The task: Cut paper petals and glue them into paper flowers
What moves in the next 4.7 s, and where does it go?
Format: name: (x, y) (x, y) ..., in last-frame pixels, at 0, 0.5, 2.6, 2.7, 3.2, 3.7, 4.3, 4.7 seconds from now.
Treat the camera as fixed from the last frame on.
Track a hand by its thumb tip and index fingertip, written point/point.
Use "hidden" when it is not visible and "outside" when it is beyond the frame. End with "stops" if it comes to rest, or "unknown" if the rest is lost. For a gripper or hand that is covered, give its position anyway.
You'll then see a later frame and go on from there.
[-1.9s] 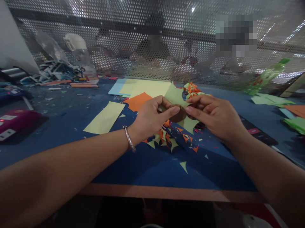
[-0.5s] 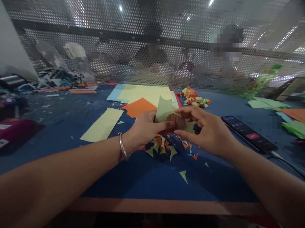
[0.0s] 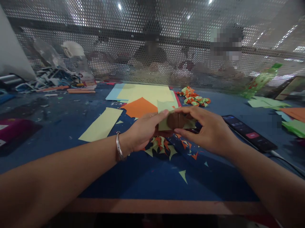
light green paper piece: (166, 111) (166, 114) (164, 112) (164, 111) (165, 112) (160, 109) (154, 105) (155, 103)
large brown cardboard circle: (175, 120) (174, 125) (172, 124) (173, 124) (173, 125) (165, 118) (161, 112) (160, 108)
small dark scissors: hidden hidden hidden hidden hidden (187, 130) (185, 123) (186, 113)
left hand: (172, 109)/(178, 119) (179, 114)/(186, 120) unknown
right hand: (177, 129)/(174, 113) (178, 130)/(169, 113) (179, 126)/(178, 103) (180, 125)/(183, 98) (179, 126)/(178, 106) (196, 113)/(196, 111) (190, 129)/(191, 131) (189, 123)/(192, 124)

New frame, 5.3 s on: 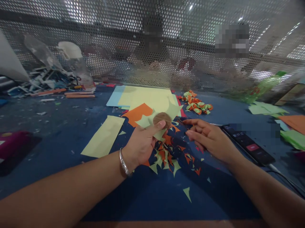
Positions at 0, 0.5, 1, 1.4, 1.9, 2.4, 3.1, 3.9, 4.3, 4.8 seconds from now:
large brown cardboard circle: (163, 121) (162, 120) (164, 121) (167, 123) (168, 122) (168, 122) (169, 123) (170, 123) (171, 124) (172, 126)
left hand: (169, 120)/(168, 120) (168, 118)/(165, 121) (171, 119)/(169, 117) (173, 121)/(171, 120) (175, 121)/(172, 118) (176, 121)/(173, 118) (178, 122)/(175, 119) (178, 122)/(176, 122) (179, 124)/(178, 123) (179, 125)/(179, 126)

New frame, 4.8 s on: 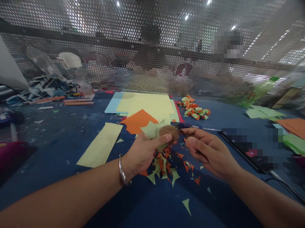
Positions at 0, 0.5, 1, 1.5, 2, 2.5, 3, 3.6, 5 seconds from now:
light green paper piece: (155, 129) (158, 129) (160, 126) (164, 128) (165, 126) (168, 124) (169, 124) (173, 122) (176, 128)
large brown cardboard circle: (169, 134) (170, 138) (171, 138) (174, 141) (174, 141) (173, 140) stops
small dark scissors: (184, 135) (189, 133) (187, 140) stops
left hand: (176, 134)/(176, 135) (178, 139)/(176, 138) (177, 141)/(178, 140) (179, 145)/(181, 147) (179, 145)/(178, 145) (180, 143)/(180, 140) (181, 143)/(181, 140) (178, 141)/(178, 137) (178, 144)/(180, 136)
right hand: (186, 136)/(180, 133) (187, 135)/(182, 128) (188, 143)/(181, 142) (189, 145)/(180, 139) (190, 144)/(182, 140) (190, 143)/(182, 139) (191, 142)/(186, 141) (193, 142)/(185, 139) (192, 143)/(187, 143)

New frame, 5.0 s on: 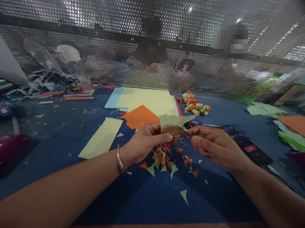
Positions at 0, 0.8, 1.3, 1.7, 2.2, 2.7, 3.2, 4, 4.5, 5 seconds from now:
light green paper piece: (175, 122) (175, 123) (176, 124) (178, 125) (178, 126) (180, 126) (181, 128) (182, 130) (182, 130) (182, 132)
left hand: (177, 137)/(179, 130) (176, 139)/(178, 136) (175, 140)/(179, 138) (176, 141)/(180, 138) (177, 141)/(179, 140) (176, 139)/(176, 137) (176, 140)/(177, 139) (175, 139)/(178, 138) (175, 141)/(178, 142) (175, 142)/(179, 144)

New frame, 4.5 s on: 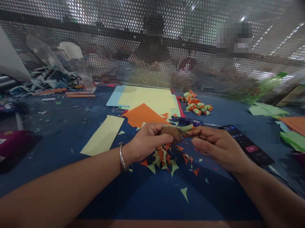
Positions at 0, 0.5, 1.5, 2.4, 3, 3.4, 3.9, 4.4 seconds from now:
light green paper piece: (184, 128) (184, 130) hidden (181, 144) (181, 146) (182, 147) stops
large brown cardboard circle: (171, 134) (170, 134) (170, 136) (172, 137) (173, 137) (172, 139) (170, 134) (160, 148)
small dark scissors: (188, 136) (187, 136) (187, 136) (187, 136) (187, 137) (187, 138) (187, 131) (187, 129)
left hand: (177, 139)/(180, 140) (177, 140)/(180, 142) (175, 142)/(178, 143) (178, 141)/(178, 142) (177, 142)/(180, 145) (177, 145)/(177, 146) (176, 137)/(173, 136) (170, 150)/(156, 158)
right hand: (190, 139)/(185, 138) (189, 140)/(183, 138) (189, 141)/(183, 139) (189, 141)/(183, 137) (189, 142)/(183, 138) (189, 143)/(183, 140) (187, 135)/(184, 131) (188, 130)/(185, 128)

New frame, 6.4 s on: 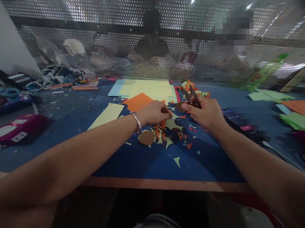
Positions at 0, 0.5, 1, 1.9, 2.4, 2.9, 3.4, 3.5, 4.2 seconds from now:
light green paper piece: (171, 123) (176, 121) (176, 123) (172, 115) (167, 108) (166, 104) (160, 103) stops
small dark scissors: (192, 97) (194, 96) (196, 96) (180, 109) (179, 108) (183, 105) (186, 103) stops
small brown cardboard circle: (181, 107) (183, 106) (184, 106) (173, 118) (172, 117) (173, 114) (173, 111) stops
left hand: (174, 116)/(168, 118) (177, 127)/(171, 119) (173, 120)/(173, 117) (170, 123)/(169, 116) (173, 115)/(175, 112) (173, 110)/(175, 110) (171, 108)/(172, 104) (171, 108)/(170, 104) (175, 106)/(171, 99)
right hand: (180, 106)/(186, 108) (185, 105)/(190, 106) (185, 105)/(191, 107) (172, 116)/(178, 118) (172, 116)/(176, 113) (174, 114)/(180, 108) (175, 112)/(181, 111) (176, 110)/(182, 111) (171, 113)/(181, 106)

